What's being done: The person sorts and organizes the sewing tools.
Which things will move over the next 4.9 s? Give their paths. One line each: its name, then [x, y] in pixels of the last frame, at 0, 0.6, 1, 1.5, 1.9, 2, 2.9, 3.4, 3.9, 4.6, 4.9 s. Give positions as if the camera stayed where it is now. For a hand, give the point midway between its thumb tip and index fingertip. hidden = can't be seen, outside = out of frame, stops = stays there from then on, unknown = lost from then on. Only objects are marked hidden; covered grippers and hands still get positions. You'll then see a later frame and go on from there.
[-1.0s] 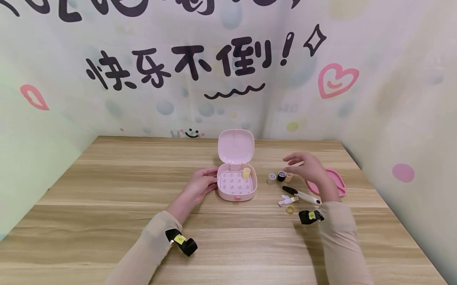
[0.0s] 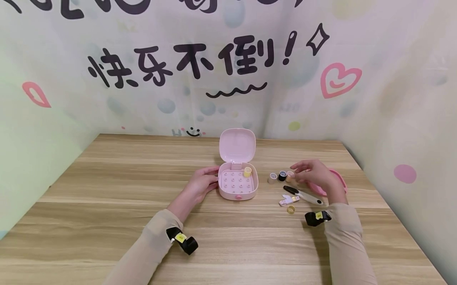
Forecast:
peach thread spool: [290, 176] [290, 176] [292, 174] [293, 167] [290, 162] [288, 162] [273, 161] [266, 161] [255, 161] [246, 164] [243, 166]
right hand: [291, 174] [290, 175] [292, 174] [292, 167] [288, 163] [287, 162] [272, 160] [266, 159] [256, 160] [247, 163] [244, 163]

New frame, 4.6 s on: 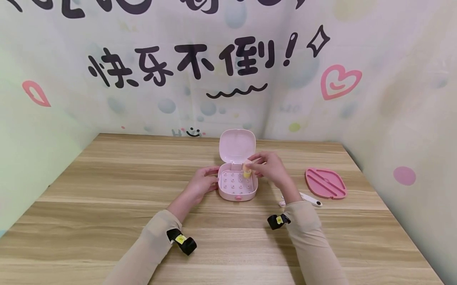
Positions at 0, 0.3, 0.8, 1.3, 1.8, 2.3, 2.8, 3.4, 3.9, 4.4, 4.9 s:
peach thread spool: [246, 165] [243, 166] [240, 167] [239, 168] stops
right hand: [247, 164] [244, 164] [240, 165] [240, 168] [239, 170] [239, 169] [239, 170] [241, 170] [247, 168] [259, 166] [274, 166]

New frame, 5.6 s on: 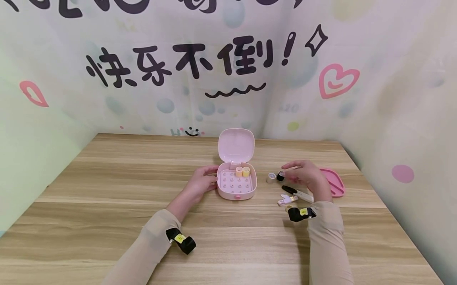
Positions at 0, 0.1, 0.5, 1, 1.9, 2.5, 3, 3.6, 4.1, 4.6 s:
black thread spool: [281, 176] [281, 176] [281, 175] [280, 175] [281, 172] [281, 167] [277, 164] [265, 162] [257, 161] [244, 164]
right hand: [281, 172] [281, 172] [280, 174] [279, 175] [281, 172] [281, 167] [277, 163] [265, 161] [257, 160] [244, 163]

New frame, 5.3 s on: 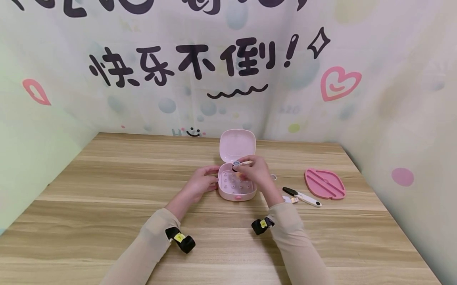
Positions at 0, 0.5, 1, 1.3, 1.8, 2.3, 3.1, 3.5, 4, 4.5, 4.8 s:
right hand: [236, 166] [233, 167] [231, 168] [231, 169] [232, 171] [233, 171] [234, 171] [234, 169] [237, 170] [246, 170] [256, 169]

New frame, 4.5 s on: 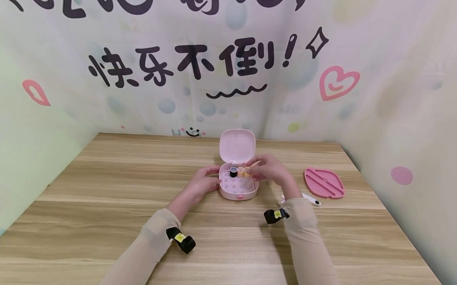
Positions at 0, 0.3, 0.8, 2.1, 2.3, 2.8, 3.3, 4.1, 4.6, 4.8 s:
light grey thread spool: [271, 178] [271, 178] [271, 178] [271, 178] [271, 178] [271, 176] [270, 170] [259, 163] [247, 163] [244, 163]
right hand: [246, 169] [256, 169] [270, 168] [271, 178] [271, 177] [271, 175] [269, 170] [258, 163] [246, 162] [243, 162]

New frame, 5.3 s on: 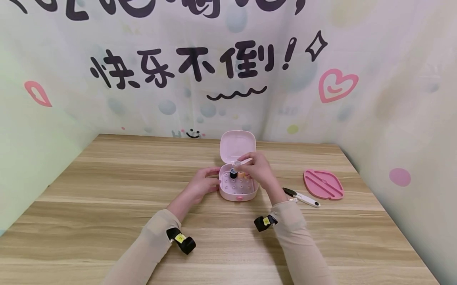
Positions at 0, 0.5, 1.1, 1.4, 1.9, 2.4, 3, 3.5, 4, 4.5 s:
light grey thread spool: [236, 165] [233, 167] [227, 167] [226, 168] [225, 170] stops
right hand: [236, 165] [233, 165] [227, 166] [226, 167] [225, 169] [225, 170] [225, 172] [226, 171] [231, 168] [236, 166]

